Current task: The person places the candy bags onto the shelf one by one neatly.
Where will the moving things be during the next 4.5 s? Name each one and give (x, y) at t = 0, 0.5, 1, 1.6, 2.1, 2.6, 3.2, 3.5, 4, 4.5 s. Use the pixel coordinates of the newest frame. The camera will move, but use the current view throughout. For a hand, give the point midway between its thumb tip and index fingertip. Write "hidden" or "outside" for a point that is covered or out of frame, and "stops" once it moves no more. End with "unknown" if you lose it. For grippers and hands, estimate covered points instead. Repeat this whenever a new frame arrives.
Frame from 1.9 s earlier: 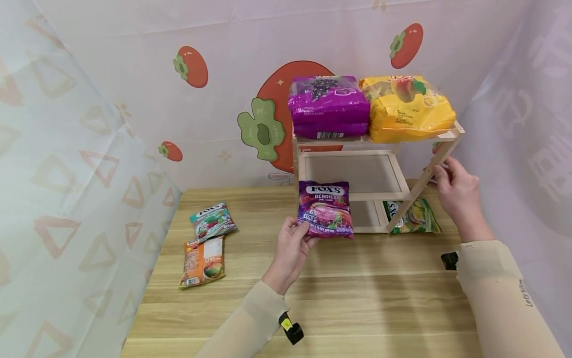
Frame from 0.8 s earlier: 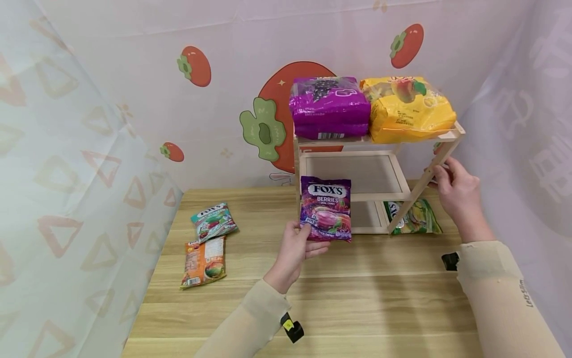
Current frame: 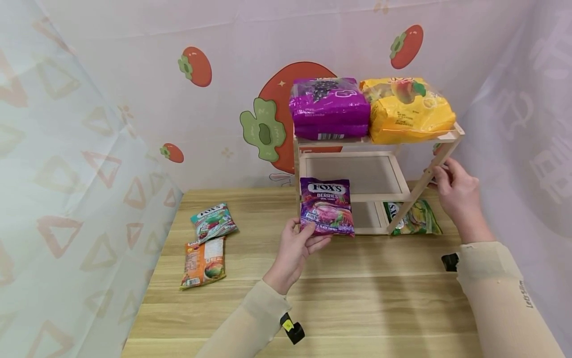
purple Fox's berries candy bag: (326, 207) (326, 202) (325, 200) (325, 196) (324, 193) (324, 190) (324, 190) (324, 190) (324, 188) (325, 185)
left hand: (307, 220) (308, 216) (308, 217) (307, 210) (309, 209) (309, 208) (313, 210) (314, 208) stops

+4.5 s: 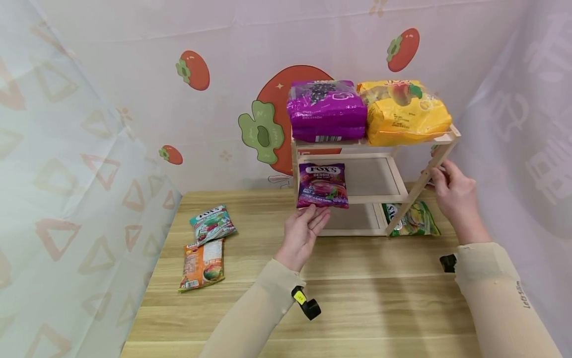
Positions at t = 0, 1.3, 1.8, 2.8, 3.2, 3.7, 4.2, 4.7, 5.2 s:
left hand: (312, 205) (315, 203) (307, 205) (294, 184) stops
right hand: (429, 161) (430, 160) (429, 161) (429, 162) (429, 162) (429, 161) (429, 162) (435, 172) (427, 202)

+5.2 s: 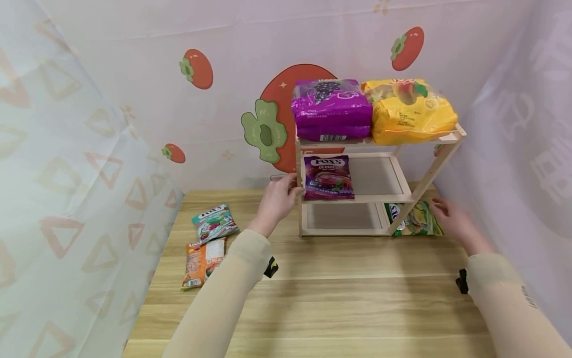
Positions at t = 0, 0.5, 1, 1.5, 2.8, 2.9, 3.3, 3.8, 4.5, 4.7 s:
green Fox's candy bag: (415, 219) (415, 219) (415, 219) (415, 219) (415, 218) (415, 217) (414, 218) (414, 218) (422, 229) (424, 233)
right hand: (430, 202) (423, 220) (417, 233) (414, 240) (409, 246) (408, 244) (405, 235) (403, 234) (415, 248) (413, 251)

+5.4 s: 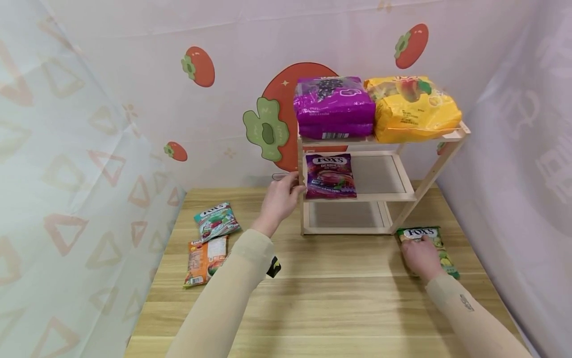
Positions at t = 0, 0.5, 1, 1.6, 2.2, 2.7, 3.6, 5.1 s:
green Fox's candy bag: (427, 251) (423, 256) (421, 256) (422, 256) (423, 257) (424, 257) (420, 249) (417, 240)
right hand: (407, 252) (405, 257) (413, 249) (427, 257) (435, 247) (437, 244) (433, 235) (430, 228)

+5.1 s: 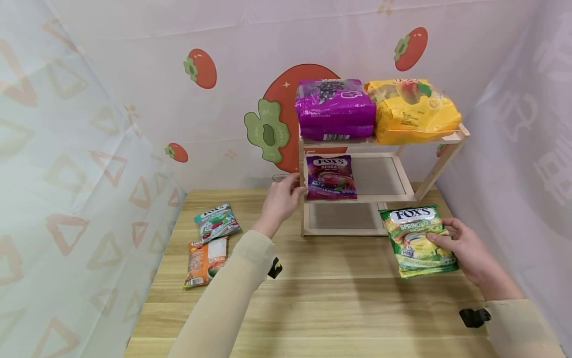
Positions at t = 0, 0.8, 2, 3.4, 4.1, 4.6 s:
green Fox's candy bag: (417, 241) (408, 238) (404, 224) (392, 211) (393, 210) (390, 207)
right hand: (430, 229) (425, 231) (423, 216) (412, 205) (416, 205) (421, 213)

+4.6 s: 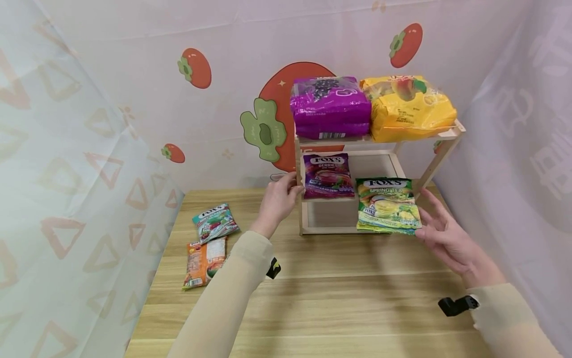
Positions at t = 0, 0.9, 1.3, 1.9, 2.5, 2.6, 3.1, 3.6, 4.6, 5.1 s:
green Fox's candy bag: (387, 205) (385, 201) (385, 200) (383, 194) (381, 191) (381, 190) (380, 186) (379, 182) (377, 177) (376, 177)
right hand: (418, 210) (399, 220) (391, 219) (391, 213) (391, 210) (391, 209) (387, 205) (386, 202) (382, 196) (384, 200)

